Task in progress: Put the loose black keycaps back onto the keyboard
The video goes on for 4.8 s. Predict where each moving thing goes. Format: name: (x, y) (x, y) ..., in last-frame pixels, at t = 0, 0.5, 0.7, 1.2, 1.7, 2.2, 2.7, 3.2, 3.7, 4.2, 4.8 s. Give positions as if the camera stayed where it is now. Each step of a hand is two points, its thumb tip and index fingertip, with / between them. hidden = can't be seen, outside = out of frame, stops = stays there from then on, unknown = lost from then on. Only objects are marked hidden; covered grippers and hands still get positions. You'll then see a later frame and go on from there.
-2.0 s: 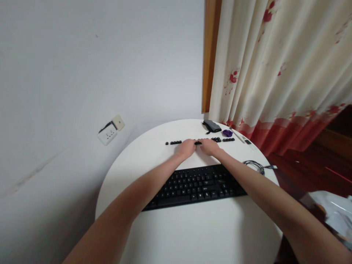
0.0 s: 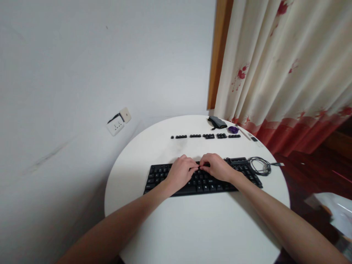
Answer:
left hand: (198, 168)/(200, 169) (197, 170)/(200, 171) (197, 170)/(200, 170) (198, 169)/(198, 173) (191, 169)/(200, 170) (191, 168)/(198, 168) (189, 164)/(194, 166) (183, 161)/(192, 161) (185, 163)/(193, 164) (189, 164)/(199, 166) (193, 152)/(200, 151)
right hand: (202, 167)/(201, 169) (201, 167)/(201, 169) (202, 168)/(201, 169) (203, 169)/(204, 172) (210, 164)/(201, 168) (209, 165)/(200, 170) (210, 163)/(201, 167) (209, 163)/(200, 167) (209, 164)/(200, 169) (209, 164)/(200, 169) (217, 146)/(212, 143)

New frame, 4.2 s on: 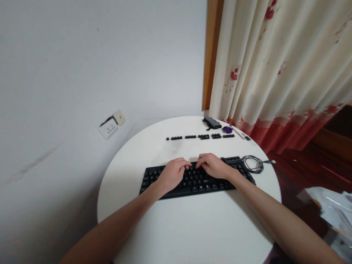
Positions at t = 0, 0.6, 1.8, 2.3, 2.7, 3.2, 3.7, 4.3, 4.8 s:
black keycap: hidden (208, 138) (207, 145) (206, 161) (205, 164) (205, 165) (205, 167) (205, 168) hidden
black keycap: hidden (205, 137) (202, 145) (202, 165) (201, 167) (201, 167) (202, 167) hidden hidden
left hand: (184, 166)/(194, 167) (188, 153)/(195, 152) (203, 146)/(203, 145) (201, 166)/(202, 165) (202, 168)/(203, 168) (201, 167)/(204, 168) (199, 171)/(204, 168) (199, 168)/(204, 165) (209, 184)/(209, 165)
right hand: (204, 165)/(195, 170) (212, 146)/(207, 144) (208, 145)/(208, 145) (208, 162)/(207, 162) (207, 165)/(206, 165) (208, 166)/(207, 168) (208, 168)/(209, 172) (208, 158)/(214, 166) (214, 146)/(215, 153)

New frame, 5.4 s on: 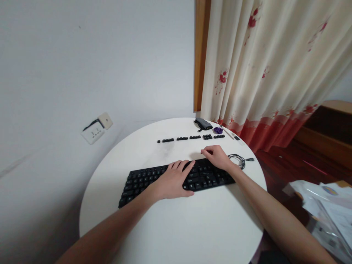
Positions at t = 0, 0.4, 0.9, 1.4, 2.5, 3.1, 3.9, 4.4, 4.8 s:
black keycap: hidden hidden (208, 138) (208, 138) (207, 145) (198, 162) (200, 163) hidden hidden
left hand: (192, 194)/(196, 162) (188, 194)/(191, 163) (190, 171)/(192, 164) (200, 143)/(202, 139) (198, 154)/(199, 153) (196, 165)/(198, 164) (189, 168)/(199, 168) (194, 170)/(201, 165) (194, 170)/(201, 166)
right hand: (202, 150)/(204, 158) (200, 153)/(204, 161) (211, 145)/(208, 144) (211, 142)/(208, 136) (207, 146)/(206, 145) (200, 163)/(199, 165) (209, 162)/(201, 166) (208, 162)/(201, 166) (209, 155)/(204, 159)

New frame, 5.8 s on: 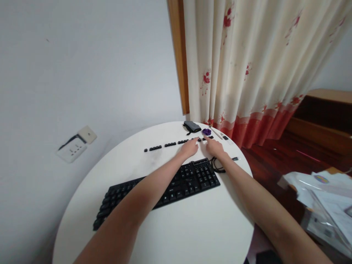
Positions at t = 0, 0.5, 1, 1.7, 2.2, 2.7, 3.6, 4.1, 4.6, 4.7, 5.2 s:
black keycap: (200, 140) (199, 143) (195, 155) (191, 170) hidden hidden hidden hidden hidden hidden hidden
black keycap: (203, 139) (205, 142) (206, 146) (206, 148) (195, 165) (194, 168) hidden hidden hidden hidden hidden
left hand: (197, 145)/(199, 138) (200, 144)/(199, 144) (196, 155)/(196, 155) (191, 170)/(193, 170) (191, 171)/(193, 173) (192, 171)/(193, 174) (191, 173)/(193, 172) (190, 173)/(194, 173) (191, 165)/(195, 165) (194, 153)/(197, 152) (207, 139)/(207, 137)
right hand: (208, 145)/(206, 137) (207, 144)/(204, 142) (207, 147)/(206, 146) (207, 149)/(206, 149) (196, 164)/(196, 165) (196, 169)/(196, 171) (198, 163)/(199, 168) (197, 164)/(198, 170) (201, 157)/(202, 163) (209, 144)/(209, 147) (211, 138)/(208, 136)

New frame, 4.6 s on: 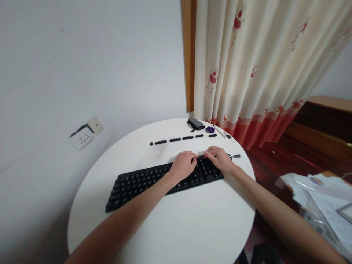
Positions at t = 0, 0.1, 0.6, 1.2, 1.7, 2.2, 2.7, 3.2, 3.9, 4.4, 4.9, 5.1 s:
black keycap: hidden (213, 135) (213, 134) (213, 141) (209, 156) (208, 158) (209, 159) hidden hidden hidden hidden hidden
left hand: (196, 158)/(200, 159) (199, 147)/(202, 147) (211, 136)/(211, 134) (206, 145)/(207, 145) (206, 159)/(208, 159) (207, 160)/(207, 163) (207, 162)/(207, 166) (206, 162)/(207, 163) (208, 163)/(210, 162) stops
right hand: (206, 151)/(206, 157) (214, 140)/(214, 143) (215, 135)/(212, 133) (212, 142)/(212, 142) (211, 157)/(210, 157) (210, 159)/(209, 162) (210, 158)/(211, 163) (212, 157)/(211, 162) (211, 157)/(212, 163) (212, 156)/(212, 162) (218, 137)/(217, 133) (217, 136)/(214, 135)

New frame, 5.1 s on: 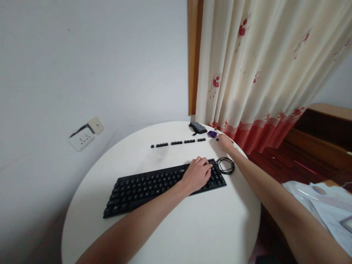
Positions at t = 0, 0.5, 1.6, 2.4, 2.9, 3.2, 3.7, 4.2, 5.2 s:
black keyboard: (170, 183) (170, 183) (170, 183) (170, 183) (170, 183) (170, 183) (170, 183) (170, 183) (196, 182)
black keycap: (217, 139) (214, 151) (213, 164) (214, 163) hidden hidden hidden hidden hidden
left hand: (211, 170)/(214, 168) (211, 170)/(214, 168) (211, 170)/(213, 170) (211, 169)/(214, 168) (211, 169)/(213, 169) (211, 169)/(212, 170) (209, 168)/(211, 169) (186, 153)/(190, 152) (157, 181)/(155, 171)
right hand: (219, 141)/(216, 139) (216, 152)/(214, 149) (225, 166)/(213, 166) (224, 165)/(213, 164) (223, 166)/(212, 166) (223, 167)/(211, 167) (222, 166)/(210, 166) (223, 166)/(213, 163) (194, 190)/(186, 176)

